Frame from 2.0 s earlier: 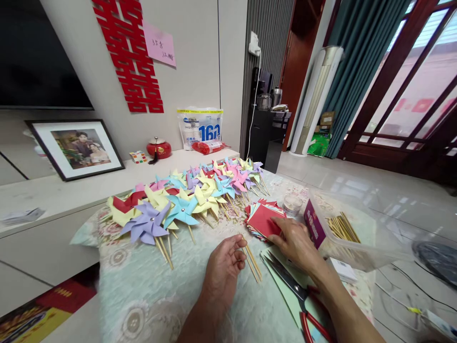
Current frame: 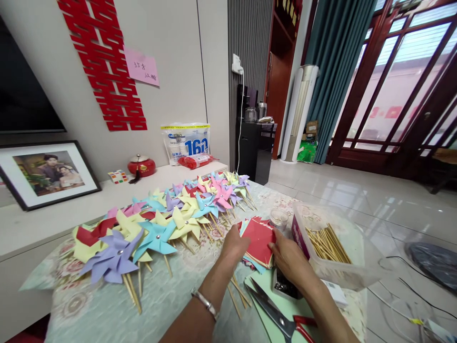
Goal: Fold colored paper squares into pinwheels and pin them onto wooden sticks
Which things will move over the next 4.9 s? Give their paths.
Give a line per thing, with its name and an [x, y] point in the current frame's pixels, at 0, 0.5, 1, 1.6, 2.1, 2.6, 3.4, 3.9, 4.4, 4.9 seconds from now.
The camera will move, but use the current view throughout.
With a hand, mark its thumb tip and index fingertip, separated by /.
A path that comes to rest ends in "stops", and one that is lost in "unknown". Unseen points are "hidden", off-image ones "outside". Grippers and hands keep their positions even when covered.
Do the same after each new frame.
right hand: [273, 243]/[271, 233] [272, 243]/[271, 228] [272, 242]/[272, 225] [257, 262]/[256, 234] [259, 258]/[257, 236] [264, 246]/[259, 246] [270, 241]/[268, 249] [273, 238]/[270, 240] [274, 236]/[268, 237] [271, 239]/[268, 241]

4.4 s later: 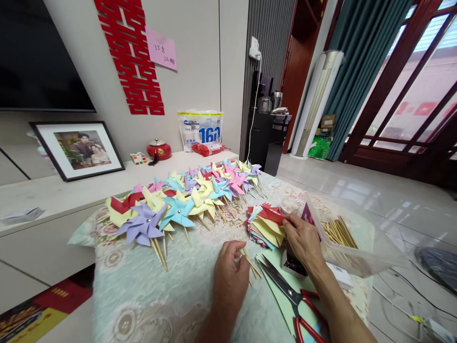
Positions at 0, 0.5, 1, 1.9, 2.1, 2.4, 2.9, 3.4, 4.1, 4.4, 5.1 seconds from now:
red paper square: [271, 215] [273, 216] [272, 215] [218, 309] [215, 319] [210, 325] [209, 330] [210, 327] [213, 331] [217, 334] [219, 337]
left hand: [241, 256]/[247, 246] [273, 262]/[276, 235] [275, 263]/[275, 239] outside/[184, 303] outside/[206, 334] outside outside/[197, 340] [187, 342]/[192, 322] outside/[209, 341] outside outside
right hand: [287, 220]/[280, 221] [283, 223]/[279, 225] [284, 218]/[281, 216] [233, 323]/[227, 342] outside outside/[212, 321] [227, 331]/[212, 310] [230, 322]/[217, 297] [229, 319]/[220, 299] [226, 325]/[219, 307] [233, 332]/[218, 305]

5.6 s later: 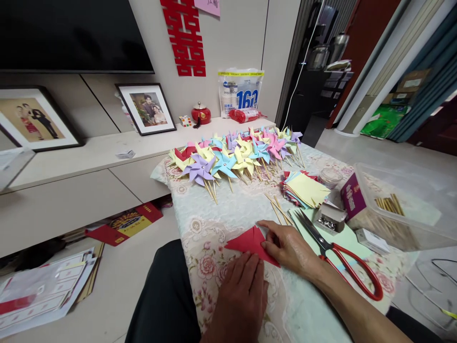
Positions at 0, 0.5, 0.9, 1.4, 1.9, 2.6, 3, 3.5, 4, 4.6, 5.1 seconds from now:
left hand: [261, 278]/[265, 263] [261, 280]/[265, 261] [238, 264]/[245, 243] [229, 252]/[237, 221] [234, 250]/[240, 222] [238, 251]/[248, 222] [240, 243]/[247, 224] [241, 242]/[248, 226] [241, 242]/[245, 228] [248, 262]/[255, 257] [262, 285]/[264, 261]
right hand: [266, 243]/[256, 226] [264, 246]/[256, 226] [263, 247]/[256, 223] [265, 248]/[256, 224] [265, 249]/[256, 224] [266, 250]/[256, 225] [266, 249]/[256, 226] [267, 250]/[258, 225] [268, 251]/[262, 223] [271, 251]/[260, 231] [271, 257]/[257, 228]

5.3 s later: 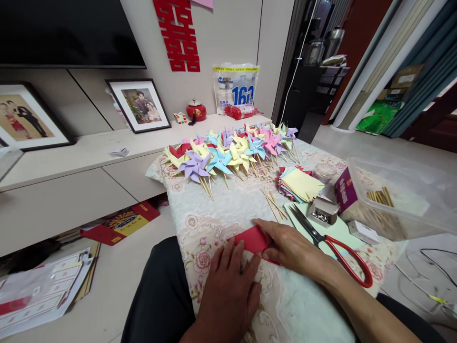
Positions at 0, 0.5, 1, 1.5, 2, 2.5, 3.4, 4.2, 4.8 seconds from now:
red paper square: [252, 239] [253, 241] [256, 219] [261, 229] [265, 230] [266, 221] [259, 224] [268, 235] [276, 205]
left hand: [260, 281]/[263, 255] [265, 292]/[267, 261] [252, 238]/[251, 235] [258, 231]/[253, 239] [261, 231]/[255, 240] [264, 230]/[261, 231] [261, 234]/[259, 237] [263, 240]/[258, 237] [272, 211]/[271, 218]
right hand: [267, 253]/[254, 222] [262, 243]/[256, 218] [260, 224]/[260, 202] [265, 226]/[259, 208] [264, 231]/[258, 219] [266, 224]/[264, 224] [264, 230]/[266, 233] [261, 232]/[267, 236] [276, 214]/[275, 211]

